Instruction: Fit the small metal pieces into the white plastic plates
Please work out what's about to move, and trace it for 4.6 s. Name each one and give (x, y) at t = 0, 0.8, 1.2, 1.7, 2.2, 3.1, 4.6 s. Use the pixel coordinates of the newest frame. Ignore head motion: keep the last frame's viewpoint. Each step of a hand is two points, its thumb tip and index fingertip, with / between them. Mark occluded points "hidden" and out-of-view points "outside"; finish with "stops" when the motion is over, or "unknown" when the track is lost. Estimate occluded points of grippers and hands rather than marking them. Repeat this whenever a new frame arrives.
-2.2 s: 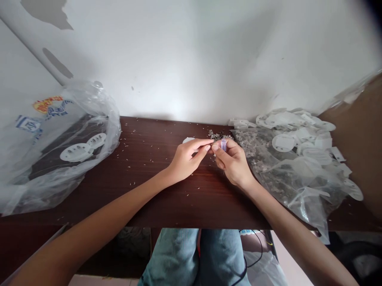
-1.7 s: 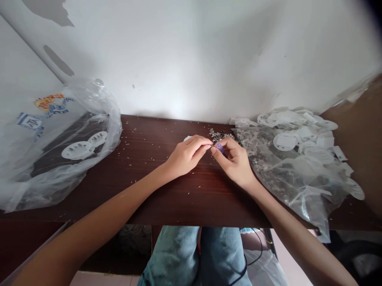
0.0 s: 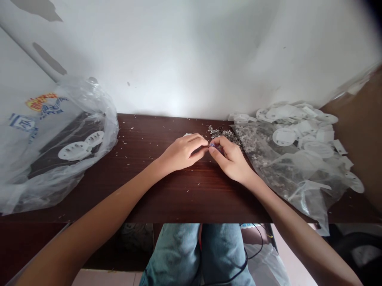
small screwdriver with purple-blue handle: (213, 146) (216, 145) (214, 147) (240, 114) hidden hidden (213, 154)
round white plastic plate: (189, 137) (189, 137) (189, 137) (189, 137) (188, 139) (197, 136) (199, 135)
left hand: (205, 148)/(208, 148) (207, 150)/(209, 145) (208, 143)/(205, 155) (198, 138)/(202, 141) (196, 140)/(191, 135) (201, 137)/(200, 132) (191, 126)/(198, 132)
right hand: (212, 148)/(211, 149) (213, 146)/(215, 150) (210, 150)/(214, 153) (230, 115)/(236, 112) (221, 122)/(220, 124) (216, 126)/(219, 127) (217, 158)/(213, 152)

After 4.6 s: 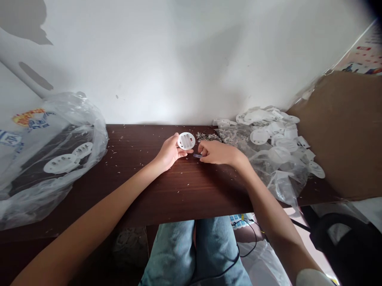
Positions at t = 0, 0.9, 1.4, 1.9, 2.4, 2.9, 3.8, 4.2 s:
round white plastic plate: (186, 141) (185, 141) (186, 144) (169, 139) (183, 143) (197, 151) (194, 152) (192, 152)
left hand: (179, 133)/(185, 138) (177, 133)/(185, 137) (181, 133)/(189, 139) (155, 129)/(167, 134) (175, 133)/(185, 138) (189, 146)/(194, 149) (187, 145)/(193, 149) (187, 140)/(195, 148)
right hand: (203, 160)/(200, 156) (215, 142)/(213, 145) (205, 135)/(204, 134) (202, 142)/(198, 141) (196, 148)/(193, 149) (198, 139)/(196, 137) (192, 146)/(192, 144) (195, 142)/(191, 144)

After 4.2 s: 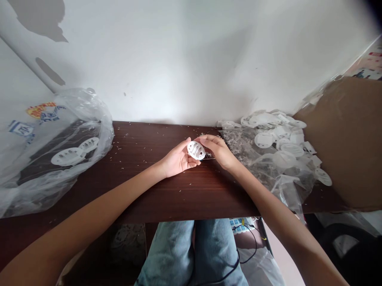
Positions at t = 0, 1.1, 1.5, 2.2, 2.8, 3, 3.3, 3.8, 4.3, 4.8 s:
small screwdriver with purple-blue handle: (207, 159) (207, 159) (207, 159) (207, 159) (199, 147) (197, 147) (198, 148) (197, 144) (202, 144) (209, 145)
round white plastic plate: (196, 150) (191, 149) (190, 144) (176, 136) (185, 137) (185, 137) (186, 139) stops
left hand: (191, 138)/(199, 147) (195, 147)/(191, 147) (190, 140)/(191, 143) (186, 139)/(179, 133) (190, 143)/(185, 136) (190, 145)/(185, 137) (191, 145)/(185, 140) (191, 150)/(187, 148) (192, 146)/(186, 143) (193, 146)/(186, 143)
right hand: (199, 141)/(195, 142) (197, 144)/(197, 146) (199, 143)/(200, 142) (196, 162)/(192, 155) (198, 149)/(196, 145) (197, 149)/(196, 145) (197, 150)/(195, 147) (201, 151)/(199, 152) (202, 147)/(201, 147) (204, 141)/(205, 139)

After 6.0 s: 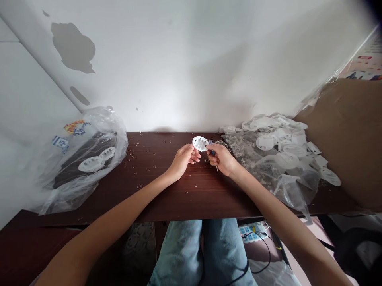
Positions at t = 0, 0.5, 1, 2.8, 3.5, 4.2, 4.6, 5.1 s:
small screwdriver with purple-blue handle: (214, 154) (213, 153) (214, 143) hidden (219, 142) (220, 152) (218, 141) (216, 141)
round white plastic plate: (201, 144) (200, 144) (203, 144) (99, 159) stops
round white plastic plate: hidden hidden hidden hidden (227, 110) (193, 143) (201, 146) (206, 149)
left hand: (195, 144)/(197, 153) (195, 145)/(193, 152) (193, 147)/(190, 139) (260, 141)/(258, 133) (231, 113)/(228, 111) (190, 138)/(196, 139) (198, 141)/(199, 144) (203, 145)/(205, 147)

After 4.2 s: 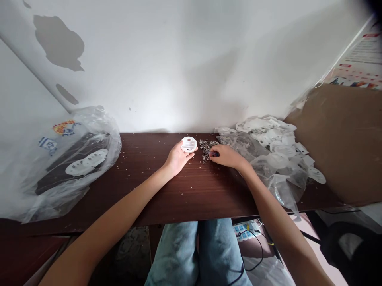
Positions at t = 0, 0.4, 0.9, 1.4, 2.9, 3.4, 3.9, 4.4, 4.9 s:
small screwdriver with purple-blue handle: (215, 153) (213, 142) (211, 143) (210, 146) (222, 143) (222, 143) (219, 145) (212, 148) (213, 151)
round white plastic plate: (189, 145) (196, 148) (201, 151) (199, 148) (205, 147) (205, 148) (201, 151) stops
left hand: (185, 139)/(191, 140) (193, 143)/(194, 145) (198, 146)/(200, 148) (203, 151)/(206, 147) (201, 149)/(202, 158) (201, 149)/(195, 158) (194, 142)/(197, 143) (192, 145)/(203, 151) (191, 144)/(202, 150)
right hand: (212, 157)/(212, 158) (210, 147)/(213, 147) (206, 146)/(210, 147) (205, 146)/(207, 147) (208, 141)/(210, 141) (209, 143)/(205, 140) (205, 145)/(203, 143) (204, 148)/(202, 147) (204, 149)/(201, 146)

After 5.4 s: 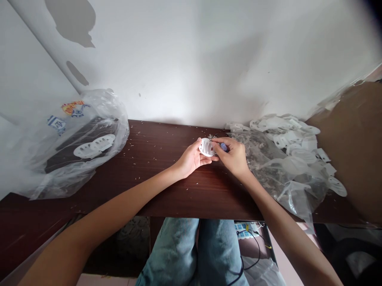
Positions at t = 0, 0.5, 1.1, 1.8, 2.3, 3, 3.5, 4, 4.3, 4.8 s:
left hand: (202, 137)/(212, 144) (205, 137)/(212, 145) (201, 135)/(212, 145) (210, 142)/(206, 145) (209, 145)/(206, 146) (208, 143)/(206, 149) (209, 144)/(207, 150) (208, 142)/(207, 148) (208, 142)/(206, 148) (196, 128)/(209, 141)

